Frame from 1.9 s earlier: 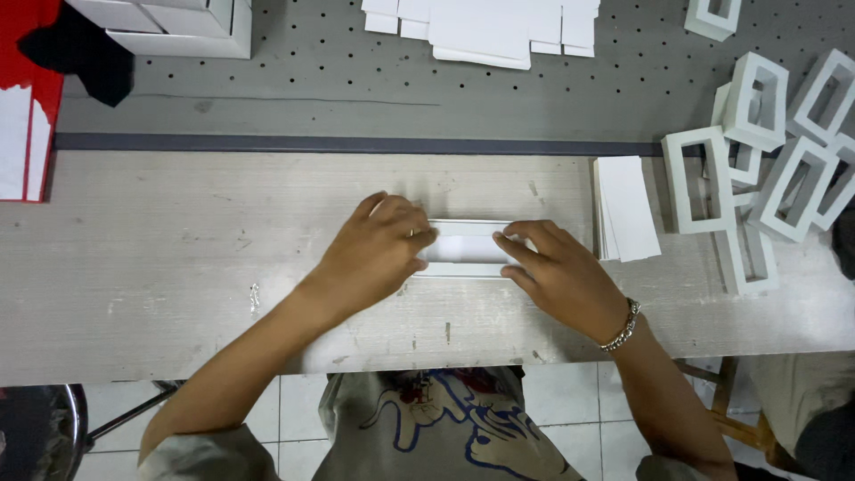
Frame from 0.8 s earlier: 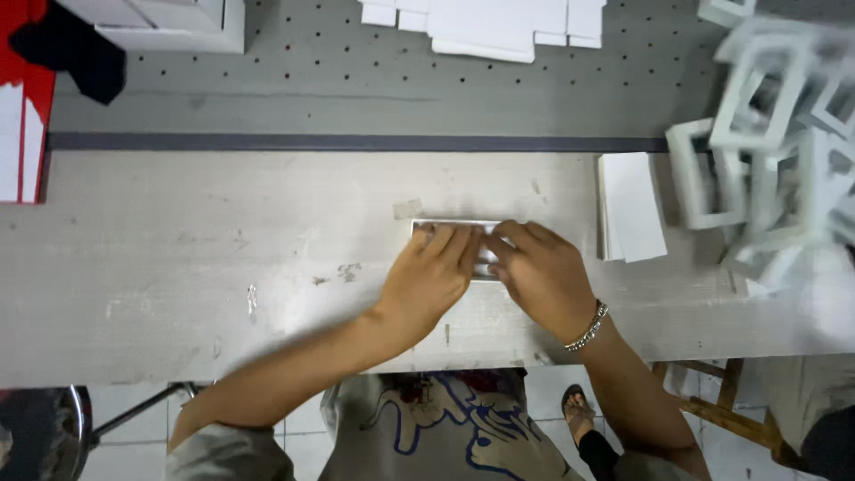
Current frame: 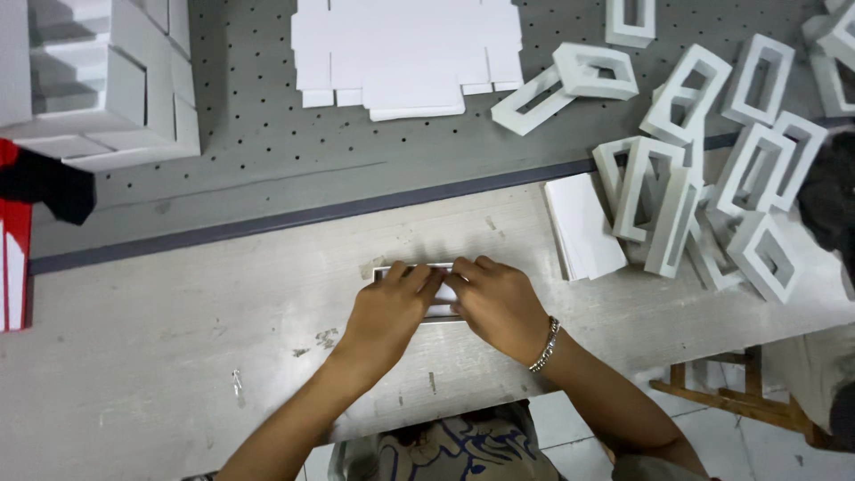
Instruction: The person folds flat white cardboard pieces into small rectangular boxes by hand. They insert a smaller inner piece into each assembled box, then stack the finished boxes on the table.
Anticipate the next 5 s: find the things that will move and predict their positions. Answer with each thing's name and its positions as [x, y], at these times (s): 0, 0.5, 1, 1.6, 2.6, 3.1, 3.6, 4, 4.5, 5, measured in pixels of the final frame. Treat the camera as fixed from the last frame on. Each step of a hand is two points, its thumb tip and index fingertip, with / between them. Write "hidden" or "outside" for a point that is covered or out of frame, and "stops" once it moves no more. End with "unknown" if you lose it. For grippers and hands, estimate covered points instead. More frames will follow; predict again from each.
white cardboard box with insert: [423, 291] [418, 289] [411, 286] [395, 283] [28, 48] [48, 44] stops
flat white cardboard box blank: [409, 43] [409, 43] [409, 43] [409, 43] [409, 43] [409, 43] [409, 43] [409, 43] [409, 43] [393, 50]
left hand: [414, 297]/[435, 281] [419, 328]/[414, 286] [410, 323]/[407, 297] [393, 320]/[406, 293] [40, 6]/outside outside [10, 51]/outside outside [383, 353]/[381, 301] [384, 358]/[379, 314]
right hand: [459, 305]/[456, 289] [468, 291]/[460, 296] [429, 303]/[446, 286] [424, 316]/[414, 302] [425, 265]/[421, 252] [422, 262]/[420, 257] [424, 261]/[423, 258] [424, 253]/[422, 250] [406, 125]/[401, 94] [410, 123]/[400, 100]

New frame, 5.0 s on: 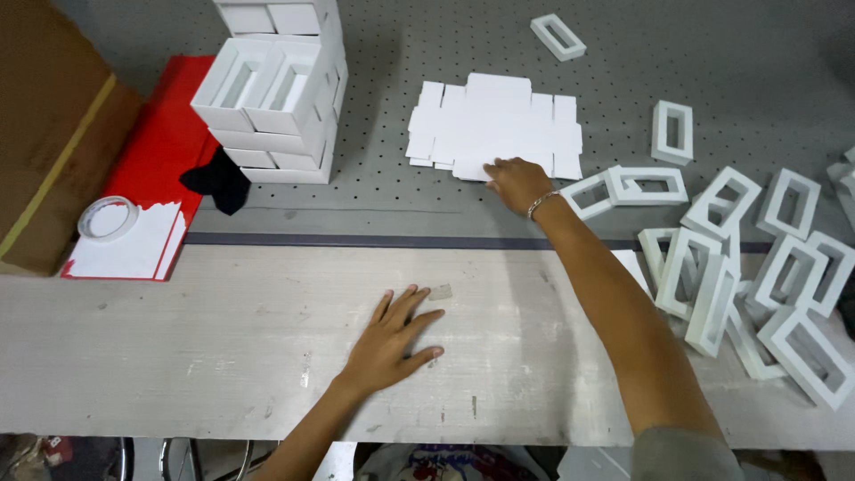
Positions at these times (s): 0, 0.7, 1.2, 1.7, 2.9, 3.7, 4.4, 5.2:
flat white cardboard box blank: [496, 127] [494, 129] [539, 89] [475, 271] [461, 300] stops
left hand: [439, 355]/[443, 316] [439, 354]/[440, 317] [443, 302]/[436, 263] [425, 329]/[449, 309] [449, 338]/[465, 317] [436, 311]/[431, 294] [434, 346]/[444, 310] [466, 427]/[459, 327]
right hand: [490, 184]/[485, 169] [502, 180]/[496, 174] [556, 167]/[545, 171] [495, 366]/[504, 378] [490, 315]/[491, 315] [498, 315]/[522, 267] [491, 345]/[492, 310] [449, 395]/[481, 337]

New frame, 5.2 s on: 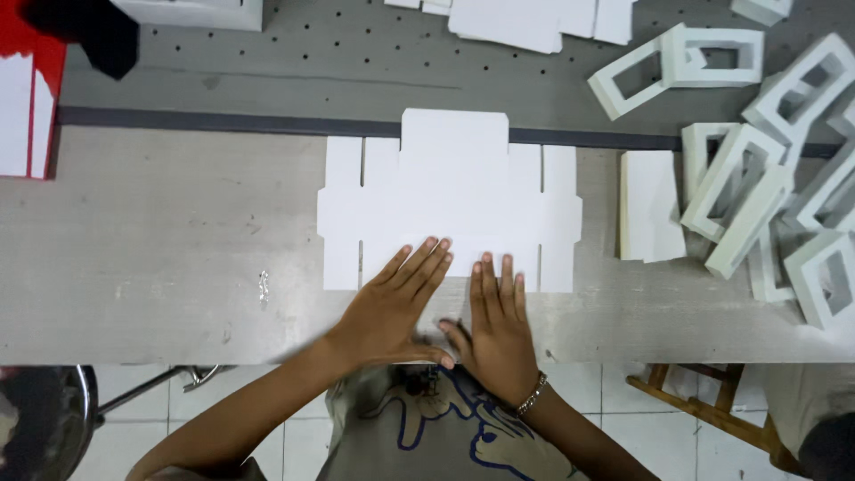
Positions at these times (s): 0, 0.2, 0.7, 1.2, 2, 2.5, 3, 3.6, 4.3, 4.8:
flat white cardboard box blank: [450, 214] [454, 213] [452, 213] [452, 211] [450, 214] [443, 261] [449, 188] [425, 241] [432, 234] [430, 231]
left hand: [455, 369]/[452, 256] [457, 378]/[456, 260] [438, 276]/[442, 248] [430, 225]/[454, 194] [481, 229]/[451, 163] [439, 304]/[437, 310] [452, 334]/[450, 223] [389, 294]/[443, 297] [378, 273]/[397, 264] [392, 248]/[389, 203]
right hand: [436, 326]/[477, 264] [424, 333]/[451, 263] [476, 274]/[467, 245] [479, 232]/[476, 192] [420, 279]/[454, 160] [541, 158]/[516, 147] [494, 236]/[510, 199] [496, 317]/[482, 256] [504, 291]/[474, 270] [459, 239]/[503, 197]

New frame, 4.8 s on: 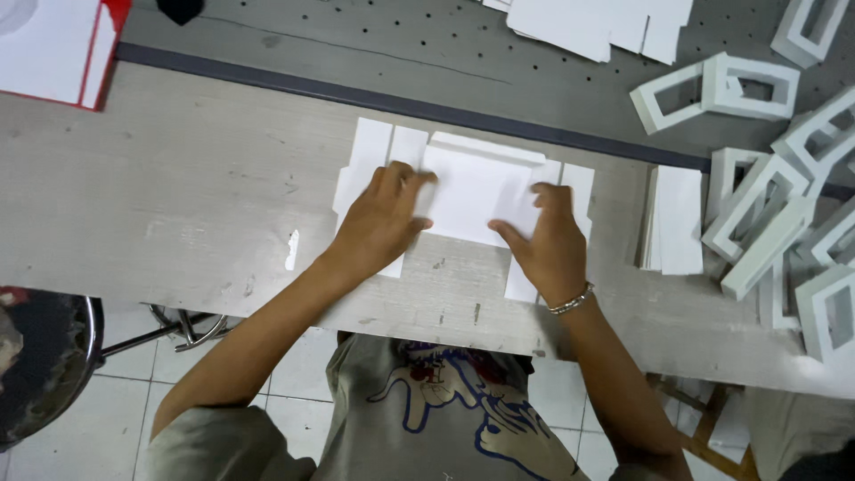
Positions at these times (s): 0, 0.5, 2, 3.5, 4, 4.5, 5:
flat white cardboard box blank: [464, 211] [461, 208] [458, 198] [456, 196] [458, 188] [462, 202] [479, 199]
left hand: [425, 223]/[430, 178] [461, 317]/[469, 214] [419, 255]/[436, 246] [430, 207]/[444, 183] [466, 266]/[465, 167] [465, 236]/[468, 175] [442, 292]/[466, 277]
right hand: [490, 224]/[538, 188] [430, 287]/[468, 215] [488, 246]/[488, 240] [489, 215]/[487, 180] [458, 248]/[479, 169] [463, 257]/[460, 167] [575, 188]/[581, 168]

